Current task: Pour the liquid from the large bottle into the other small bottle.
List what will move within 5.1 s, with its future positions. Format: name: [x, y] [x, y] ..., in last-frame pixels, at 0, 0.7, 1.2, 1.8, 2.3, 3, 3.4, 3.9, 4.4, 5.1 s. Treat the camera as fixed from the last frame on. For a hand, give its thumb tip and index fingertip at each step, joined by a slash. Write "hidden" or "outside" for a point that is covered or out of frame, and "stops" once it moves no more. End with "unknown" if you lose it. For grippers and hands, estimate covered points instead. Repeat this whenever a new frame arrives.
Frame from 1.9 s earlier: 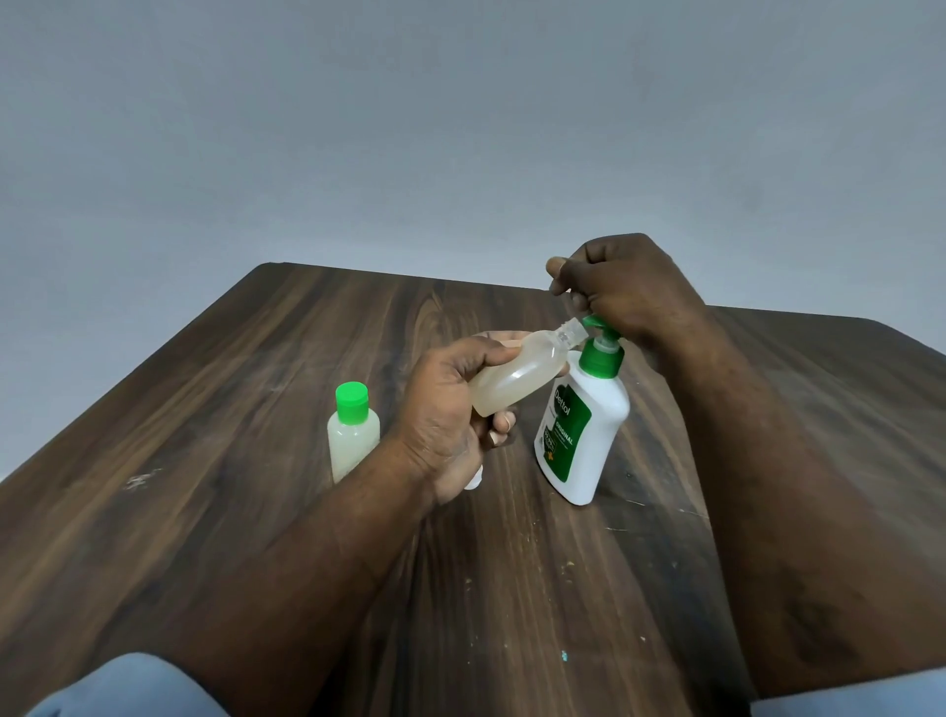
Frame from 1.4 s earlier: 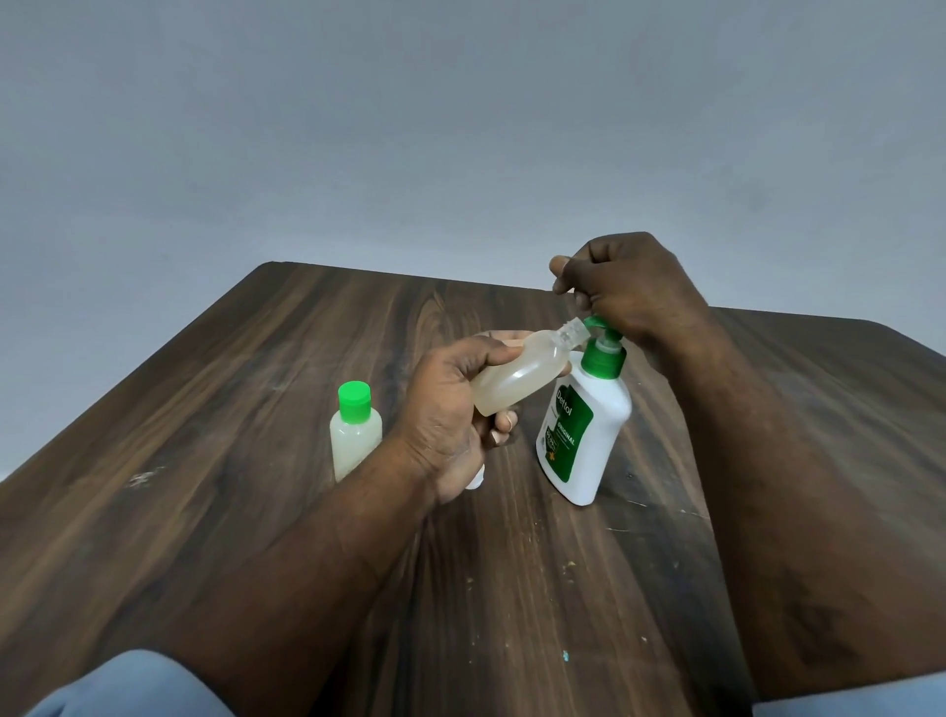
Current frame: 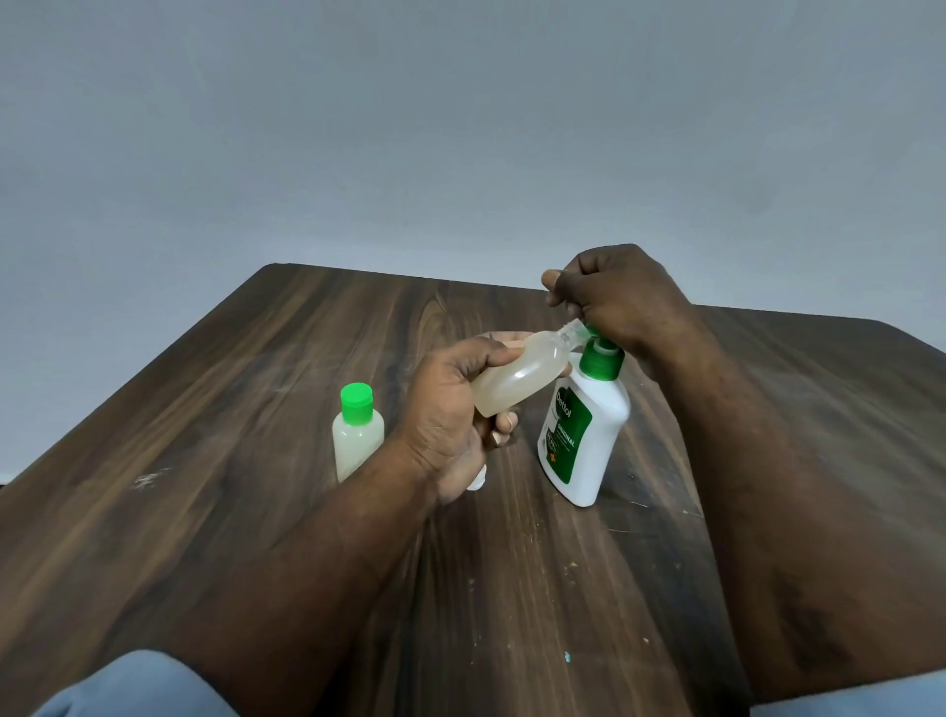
right hand: [553, 282]/[553, 304] [552, 277]/[551, 301] [547, 263]/[552, 296] [551, 269]/[556, 298] [555, 283]/[559, 304] [556, 279]/[557, 303] [556, 288]/[556, 308] [552, 287]/[553, 307] [551, 278]/[553, 303] [553, 287]/[552, 305]

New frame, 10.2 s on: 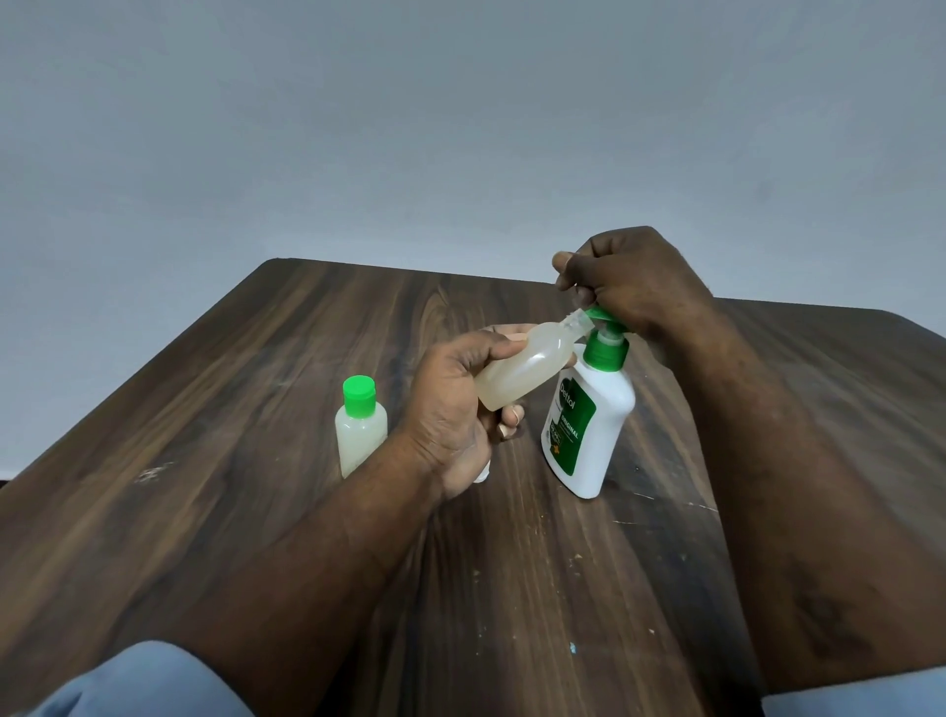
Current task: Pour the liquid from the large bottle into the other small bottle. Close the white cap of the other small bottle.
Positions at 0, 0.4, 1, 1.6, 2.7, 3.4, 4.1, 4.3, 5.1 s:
small clear oval bottle: [528, 364] [528, 364] [544, 368] [533, 372] [534, 374] [540, 363] [535, 363] [534, 364] [497, 421]
left hand: [519, 344]/[542, 336] [520, 346]/[541, 337] [525, 357]/[553, 335] [513, 356]/[548, 338] [520, 358]/[552, 343] [542, 341]/[559, 330] [542, 340]/[551, 323] [543, 344]/[551, 323] [513, 421]/[504, 369]
right hand: [564, 268]/[564, 289] [555, 268]/[560, 292] [564, 267]/[561, 286] [555, 271]/[563, 295] [551, 264]/[559, 294] [607, 199]/[598, 274] [548, 394]/[591, 326] [556, 398]/[578, 338] [583, 387]/[620, 323]

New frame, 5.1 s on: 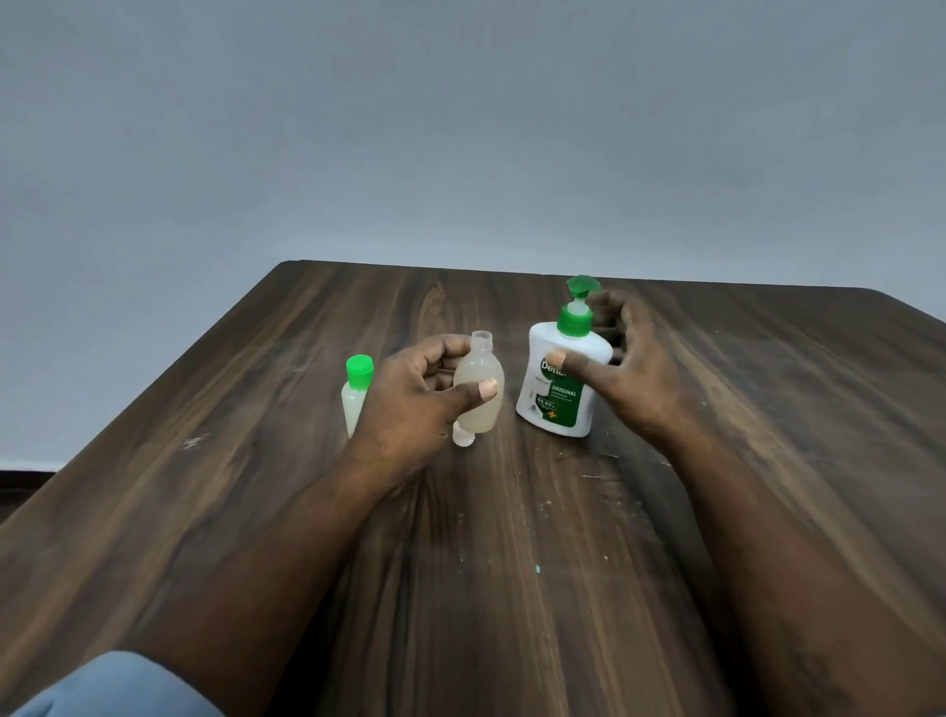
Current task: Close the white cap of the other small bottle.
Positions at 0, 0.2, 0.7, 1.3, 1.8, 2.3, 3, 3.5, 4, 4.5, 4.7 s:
small clear oval bottle: [477, 389] [459, 406] [458, 430] [457, 429] [469, 419] stops
small white cap: [463, 435] [468, 430] [479, 420] [493, 409] [489, 357] [476, 371] stops
left hand: [491, 388]/[482, 345] [475, 402]/[466, 363] [473, 427]/[464, 396] [475, 429]/[464, 396] [487, 420]/[477, 384] [486, 421]/[479, 388] stops
right hand: [550, 358]/[583, 304] [597, 298]/[644, 275] [496, 409]/[479, 391] [492, 412]/[488, 402] [491, 359]/[500, 350] [477, 377]/[486, 366] stops

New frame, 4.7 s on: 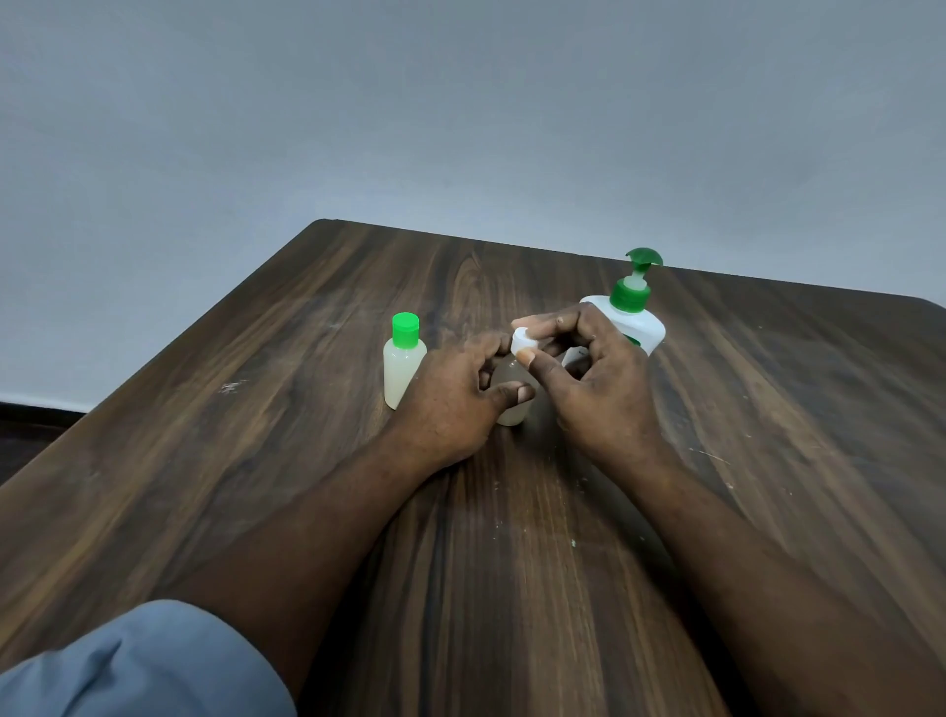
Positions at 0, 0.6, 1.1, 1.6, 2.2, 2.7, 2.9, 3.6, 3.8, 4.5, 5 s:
small clear oval bottle: [513, 389] [514, 389] [516, 390] [515, 387] [502, 381] [497, 375] [495, 375] [482, 371] [482, 370] [481, 373] [473, 370]
small white cap: [523, 340] [525, 340] [527, 341] [525, 342] [511, 335] [505, 329] [502, 329] [488, 329] [487, 328] [486, 334] [478, 326]
small bottle with green cap: [404, 361] [404, 361] [404, 361] [404, 361] [404, 361] [416, 361] [417, 362] [420, 364] [425, 367] [422, 376] [415, 369]
left hand: [529, 387]/[526, 356] [530, 391]/[534, 361] [510, 387]/[520, 348] [500, 398]/[509, 384] [408, 387]/[362, 359] [436, 388]/[410, 344] [429, 389]/[410, 341] [450, 355]/[432, 332] [440, 335]/[439, 326] [429, 337]/[429, 316] [437, 382]/[422, 331]
right hand: [527, 351]/[536, 334] [517, 355]/[525, 326] [519, 354]/[518, 324] [510, 374]/[513, 325] [481, 383]/[510, 349] [477, 385]/[505, 352] [475, 384]/[503, 349] [464, 384]/[489, 344] [463, 383]/[487, 343] [466, 387]/[485, 358] [451, 384]/[481, 361]

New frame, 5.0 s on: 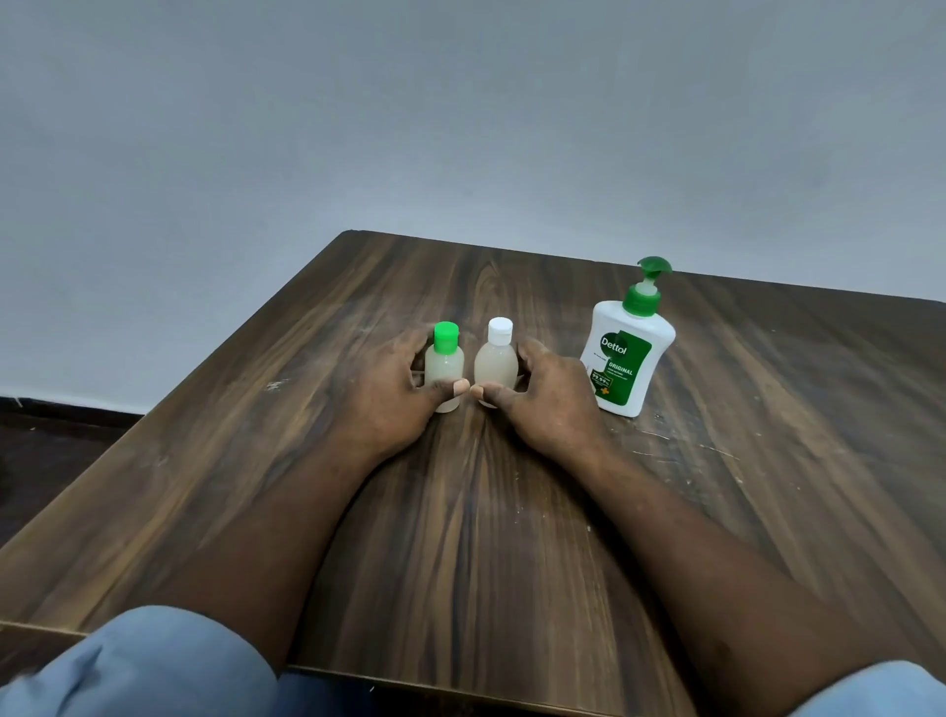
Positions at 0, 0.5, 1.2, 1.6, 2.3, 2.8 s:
large white and green Dettol pump bottle: [625, 352] [625, 352] [625, 352] [625, 352] [620, 352] [590, 358]
left hand: [462, 381]/[448, 334] [453, 372]/[436, 325] [452, 372]/[439, 328] [454, 376]/[438, 323] [456, 393]/[412, 314] [445, 388]/[416, 315]
right hand: [475, 383]/[502, 361] [467, 384]/[502, 361] [493, 386]/[505, 357] [492, 389]/[510, 353] [599, 377]/[640, 335] [565, 395]/[590, 347]

